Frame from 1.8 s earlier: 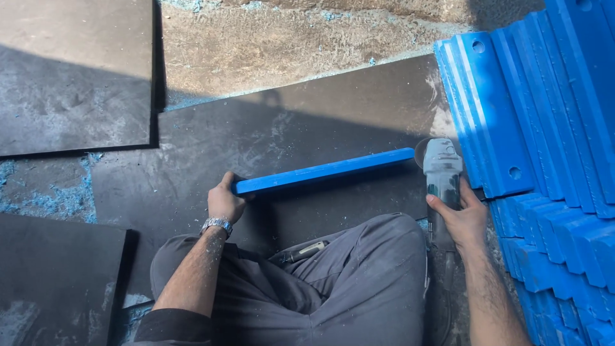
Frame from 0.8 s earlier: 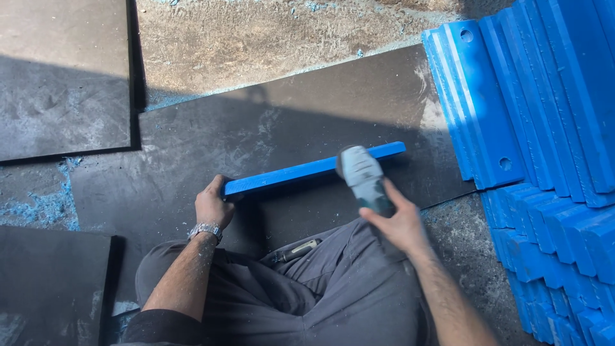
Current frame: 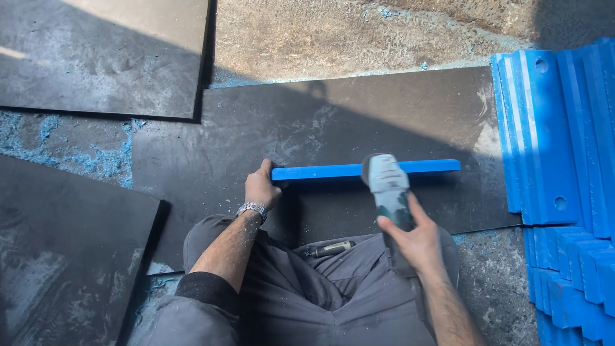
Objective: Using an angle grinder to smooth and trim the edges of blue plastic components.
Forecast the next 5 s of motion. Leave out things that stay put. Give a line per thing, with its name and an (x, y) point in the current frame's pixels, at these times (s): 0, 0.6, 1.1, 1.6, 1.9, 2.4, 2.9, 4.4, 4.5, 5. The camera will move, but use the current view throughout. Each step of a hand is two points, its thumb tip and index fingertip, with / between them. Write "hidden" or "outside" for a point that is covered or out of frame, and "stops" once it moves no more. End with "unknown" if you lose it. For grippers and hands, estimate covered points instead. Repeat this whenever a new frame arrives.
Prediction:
angle grinder: (391, 202) (353, 199) (334, 196) (335, 195) (335, 195) (315, 199) (414, 197) (524, 290) (528, 294) (481, 262)
blue plastic bar with two holes: (365, 171) (384, 165) (386, 165) (387, 164) (387, 162) (390, 164) (386, 163) (382, 162) (387, 149) (394, 180)
left hand: (276, 186)/(274, 169) (296, 181)/(299, 163) (296, 183)/(299, 163) (295, 183)/(299, 163) (296, 182)/(300, 163) (301, 182)/(299, 163) (297, 182)/(301, 164) (363, 175)/(359, 157) (354, 167)/(349, 148) (370, 191)/(379, 161)
right hand: (379, 221)/(407, 191) (345, 219)/(368, 183) (327, 220)/(349, 180) (328, 220)/(348, 181) (328, 222)/(350, 182) (308, 223)/(329, 184) (399, 209)/(420, 188) (509, 307)/(497, 291) (510, 318)/(503, 295) (476, 312)/(485, 287)

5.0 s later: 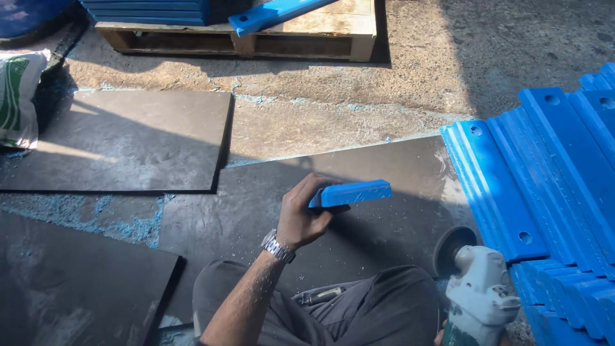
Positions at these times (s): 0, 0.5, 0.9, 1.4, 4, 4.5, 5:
angle grinder: (476, 298) (423, 324) (421, 326) (410, 326) hidden hidden (452, 302)
blue plastic bar with two holes: (348, 195) (314, 242) (314, 247) (311, 245) (320, 244) (314, 196) (317, 174)
left hand: (336, 207)/(336, 183) (309, 272)/(313, 249) (308, 274)/(311, 252) (309, 272)/(314, 250) (320, 281)/(321, 257) (296, 204)/(312, 181) (278, 176)/(264, 157)
right hand: outside/(489, 325) outside outside/(432, 325) outside/(421, 327) unknown

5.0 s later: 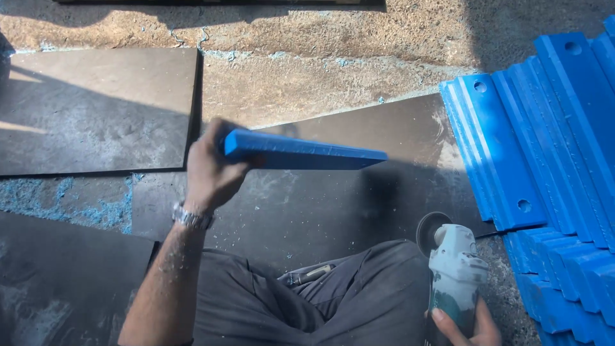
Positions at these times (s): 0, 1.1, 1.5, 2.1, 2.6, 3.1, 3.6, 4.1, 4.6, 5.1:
angle grinder: (455, 284) (434, 187) (385, 193) (419, 187) (348, 196) (311, 212) (357, 208) (352, 203) (323, 209) (306, 218)
blue plastic bar with two holes: (307, 155) (340, 180) (334, 182) (334, 182) (331, 179) (335, 180) (351, 174) stops
left hand: (259, 159)/(240, 137) (259, 209)/(263, 194) (260, 208)/(265, 192) (260, 207)/(264, 191) (256, 210)/(264, 192) (258, 213)/(263, 194) (285, 209)/(288, 194) stops
right hand: (439, 341)/(448, 308) (419, 202)/(450, 178) (378, 214)/(402, 180) (406, 202)/(439, 179) (341, 218)/(363, 183) (312, 235)/(327, 195) (347, 229)/(371, 196) (342, 224)/(363, 190) (316, 233)/(330, 193) (304, 245)/(316, 201)

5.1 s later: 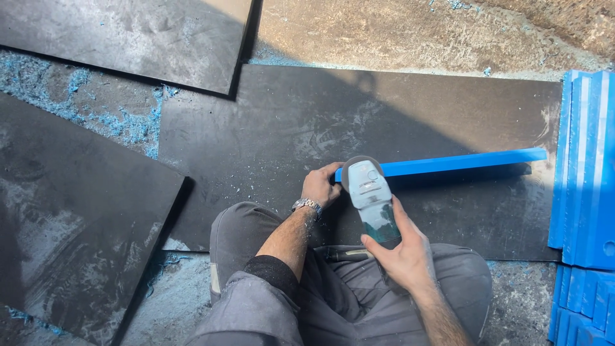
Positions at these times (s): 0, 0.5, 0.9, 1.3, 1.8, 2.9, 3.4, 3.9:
angle grinder: (375, 210) (366, 216) (479, 210) (463, 221) (407, 219) (538, 329) (505, 301) hidden
blue plastic bar with two holes: (441, 164) (444, 165) (441, 168) (434, 170) (377, 174) (387, 167) (449, 239) (466, 289)
left hand: (340, 183)/(346, 165) (346, 183)/(347, 166) (348, 186)/(352, 165) (352, 183)/(364, 164) (329, 175)/(335, 164) (395, 175)/(408, 157) (436, 249)/(443, 217) (418, 296)/(460, 289)
right hand: (364, 239)/(392, 192) (356, 246)/(386, 197) (456, 225)/(495, 196) (445, 242)/(481, 212) (392, 246)/(429, 203) outside/(504, 320) (469, 331)/(484, 305) unknown

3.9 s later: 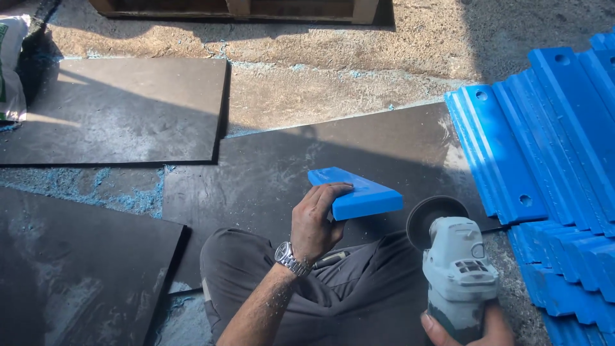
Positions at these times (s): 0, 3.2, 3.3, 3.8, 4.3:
angle grinder: hidden hidden (410, 277) (417, 274) (394, 265)
blue plastic bar with two holes: (356, 192) (273, 201) (275, 201) (343, 189) (345, 176)
left hand: (339, 213)/(346, 187) (251, 235)/(268, 216) (243, 239)/(261, 216) (287, 210)/(282, 194) (291, 196)/(282, 183)

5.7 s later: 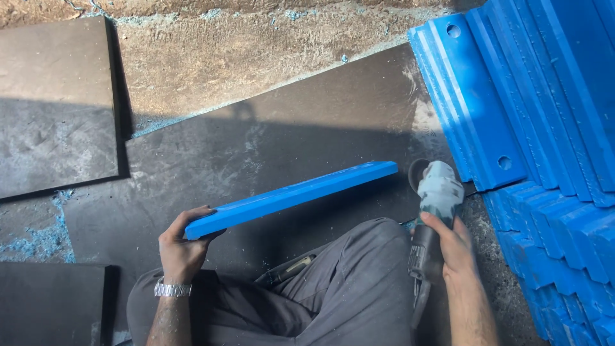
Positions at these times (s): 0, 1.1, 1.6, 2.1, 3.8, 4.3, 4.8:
angle grinder: (435, 213) (419, 226) hidden hidden hidden outside outside
blue plastic bar with two holes: (296, 197) (296, 222) outside outside hidden hidden hidden
blue plastic bar with two holes: hidden hidden hidden hidden outside outside (399, 267)
left hand: (221, 228)/(212, 212) (299, 245)/(284, 197) (240, 41)/outside (344, 158)/(334, 147) outside outside/(587, 333) outside/(333, 287)
right hand: (421, 218)/(425, 211) (431, 246)/(398, 219) unknown

